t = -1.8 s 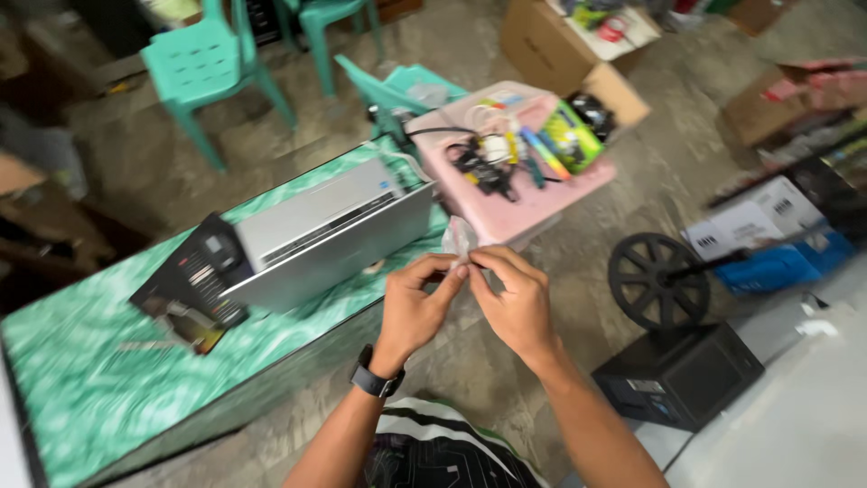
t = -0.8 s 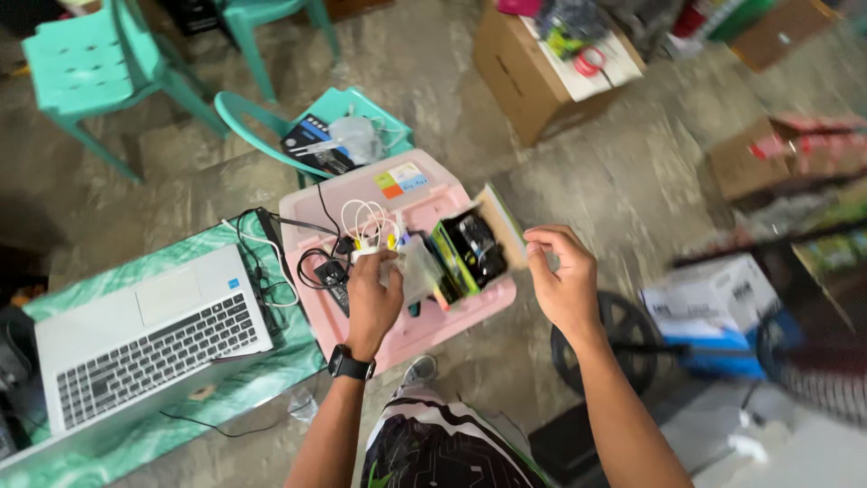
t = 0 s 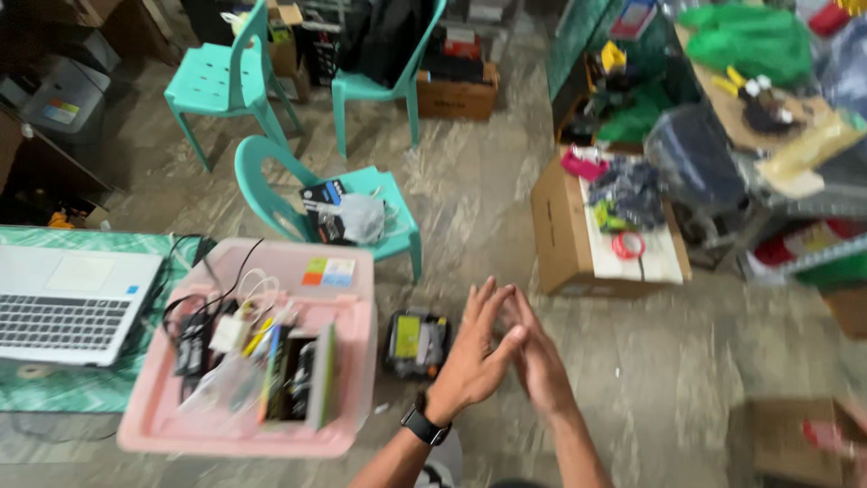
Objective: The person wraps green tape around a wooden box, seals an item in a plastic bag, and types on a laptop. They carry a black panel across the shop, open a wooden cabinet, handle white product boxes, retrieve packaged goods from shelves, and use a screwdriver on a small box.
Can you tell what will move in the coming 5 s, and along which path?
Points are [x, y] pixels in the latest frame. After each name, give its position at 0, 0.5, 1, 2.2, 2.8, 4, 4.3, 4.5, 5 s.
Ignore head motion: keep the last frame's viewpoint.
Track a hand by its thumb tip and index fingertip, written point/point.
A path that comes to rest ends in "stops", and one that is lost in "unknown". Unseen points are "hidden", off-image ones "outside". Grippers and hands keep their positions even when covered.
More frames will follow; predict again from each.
left hand: [515, 334]/[504, 292] [590, 226]/[571, 199] [571, 118]/[532, 100] [332, 8]/[319, 1] [201, 78]/[186, 85] [146, 313]/[88, 349] [129, 322]/[98, 368] [130, 323]/[101, 365] [130, 318]/[100, 358]
right hand: [526, 325]/[514, 290] [622, 199]/[575, 183] [643, 69]/[565, 76] [310, 12]/[327, 26] [181, 84]/[208, 94] [104, 274]/[81, 299] [125, 300]/[106, 330] [130, 303]/[105, 332] [130, 306]/[101, 331]

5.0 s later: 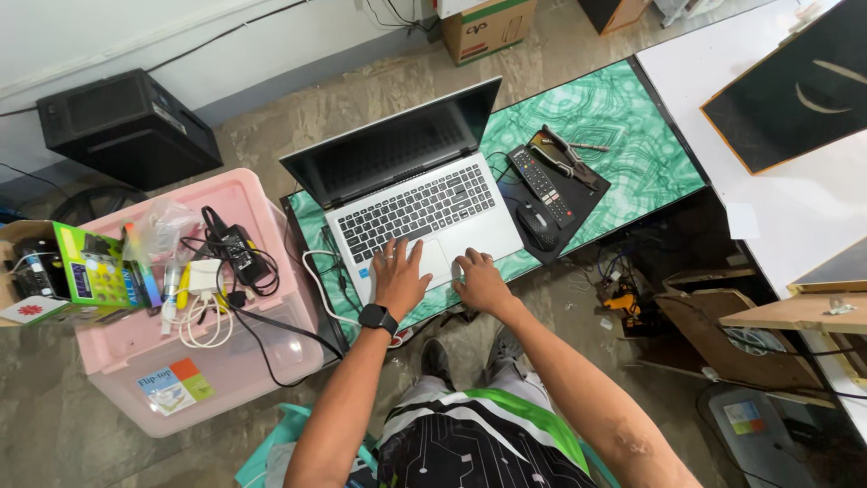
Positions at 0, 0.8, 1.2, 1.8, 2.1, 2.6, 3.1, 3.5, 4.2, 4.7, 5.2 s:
left hand: [433, 273]/[421, 234] [372, 177]/[358, 125] [352, 158]/[340, 88] [348, 148]/[335, 77] [371, 188]/[369, 142] [468, 261]/[473, 247] [527, 228]/[532, 215] [532, 197]/[548, 170] [528, 202]/[550, 187] [556, 223]/[576, 199] [574, 236]/[587, 210]
right hand: [450, 283]/[453, 254] [440, 276]/[437, 233] [430, 283]/[435, 231] [409, 275]/[425, 226] [403, 272]/[423, 230] [506, 244]/[510, 236] [553, 242]/[560, 227] [554, 245]/[561, 223] [560, 259]/[574, 245] [581, 261]/[590, 253] [591, 275]/[604, 262]

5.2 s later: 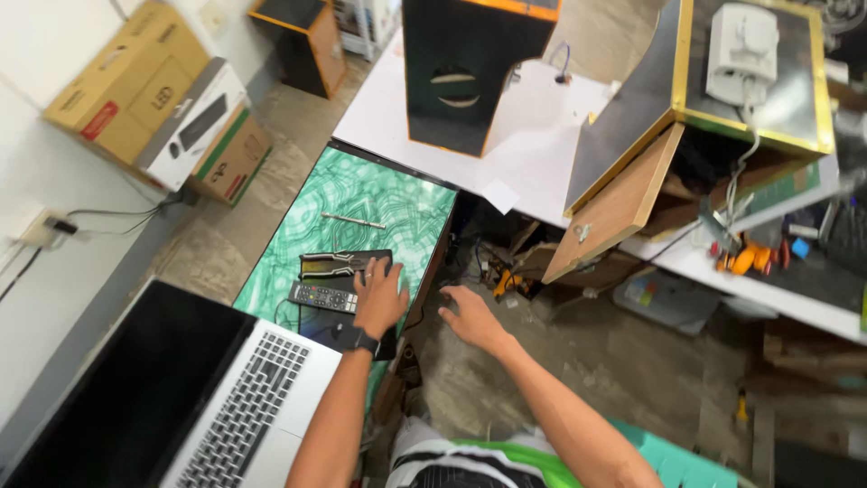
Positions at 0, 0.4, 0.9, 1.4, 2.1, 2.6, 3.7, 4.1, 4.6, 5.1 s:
left hand: [406, 291]/[399, 264] [417, 375]/[401, 357] outside outside outside outside outside [75, 267]/[100, 263] [239, 138]/[258, 143] [362, 39]/[375, 41]
right hand: [442, 311]/[444, 290] [442, 364]/[434, 334] outside outside outside outside outside [161, 265]/[191, 249] [330, 174]/[355, 169] [452, 69]/[491, 58]

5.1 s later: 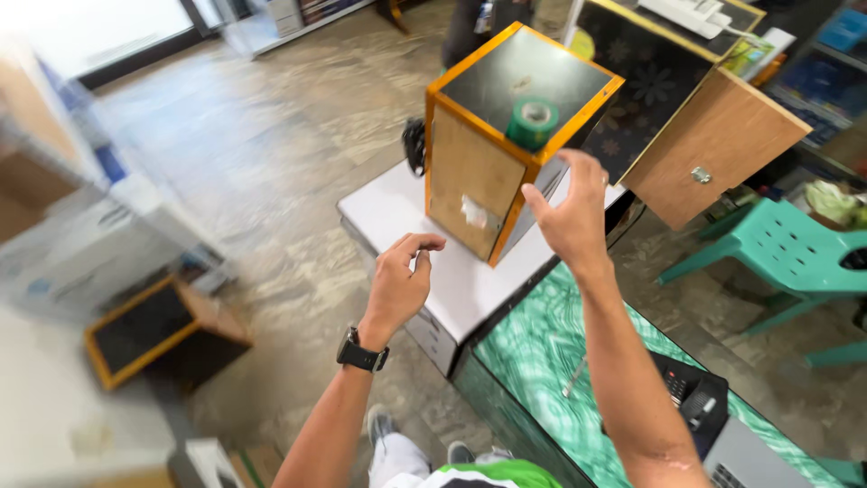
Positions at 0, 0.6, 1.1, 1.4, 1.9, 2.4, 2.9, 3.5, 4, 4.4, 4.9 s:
green tape roll: [532, 122] [560, 122] [578, 296] [556, 313] [555, 318] [555, 318] [555, 318] hidden hidden hidden hidden
black wooden box with orange trim and tape label: [512, 142] [539, 150] [530, 157] [525, 150] [525, 158] [504, 169] [473, 161] [285, 152] [141, 263] [109, 303] [98, 330]
left hand: [427, 254]/[439, 242] [502, 116]/[510, 112] [553, 163]/[537, 165] [526, 141]/[520, 132] [482, 131]/[482, 107] [444, 126]/[429, 94] [407, 126]/[360, 106] [211, 151]/[147, 141] [102, 264]/[51, 248] [73, 304]/[37, 295] [145, 293]/[96, 290]
right hand: [530, 190]/[561, 153] [553, 159]/[589, 130] [563, 308]/[595, 294] [542, 330]/[571, 317] [615, 120]/[630, 101] [571, 148]/[597, 135] [541, 152]/[533, 121] [347, 132]/[334, 92] [182, 251]/[191, 219] [154, 294]/[169, 263] [161, 325]/[157, 288]

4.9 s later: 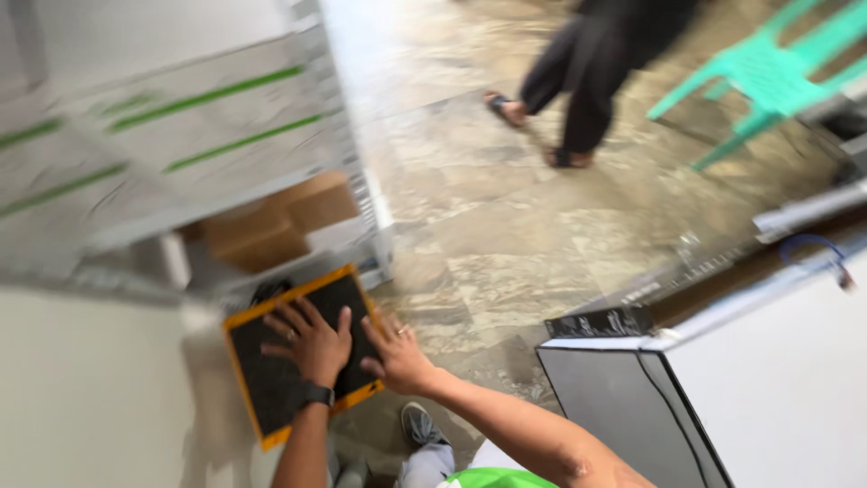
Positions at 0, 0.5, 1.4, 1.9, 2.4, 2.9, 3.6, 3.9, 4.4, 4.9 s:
black wooden box with orange trim and tape label: [305, 355] [305, 329] hidden hidden hidden hidden hidden hidden hidden hidden
left hand: [345, 312]/[298, 295] [437, 305]/[419, 274] [711, 168]/[709, 140] [763, 121]/[779, 119] [861, 29]/[855, 32] outside outside outside outside outside
right hand: [365, 365]/[367, 319] [449, 312]/[449, 287] [699, 169]/[677, 149] [696, 157]/[677, 183] [851, 34]/[831, 26] outside outside outside outside outside

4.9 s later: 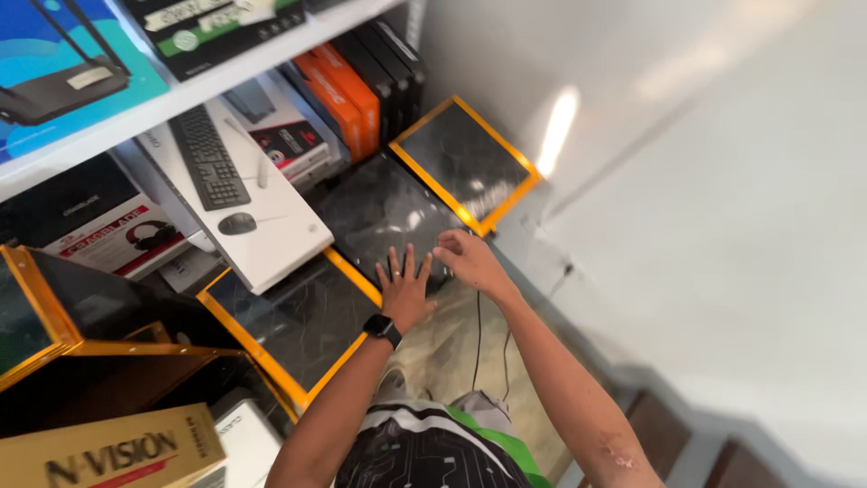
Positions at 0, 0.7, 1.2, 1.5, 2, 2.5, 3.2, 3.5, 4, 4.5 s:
black marble-patterned box without orange top trim: [386, 224] [381, 243] [375, 249] [379, 250] [405, 275] [422, 295] [434, 338] [447, 344] [437, 343] [435, 348]
left hand: [433, 305]/[428, 253] [419, 272]/[397, 254] [404, 270]/[384, 257] [396, 276]/[376, 270] [403, 329]/[379, 361] [386, 363]/[382, 402] [400, 421]/[395, 438] [401, 426]/[393, 439] [431, 410]/[422, 414] [419, 391]/[417, 398]
right hand: [437, 250]/[441, 240] [365, 230]/[332, 182] [357, 233]/[316, 188] [338, 234]/[303, 192] [363, 265]/[344, 254] [374, 270]/[343, 251] [368, 322]/[335, 312] [399, 373]/[357, 386] [396, 409]/[372, 406] [405, 376]/[398, 419]

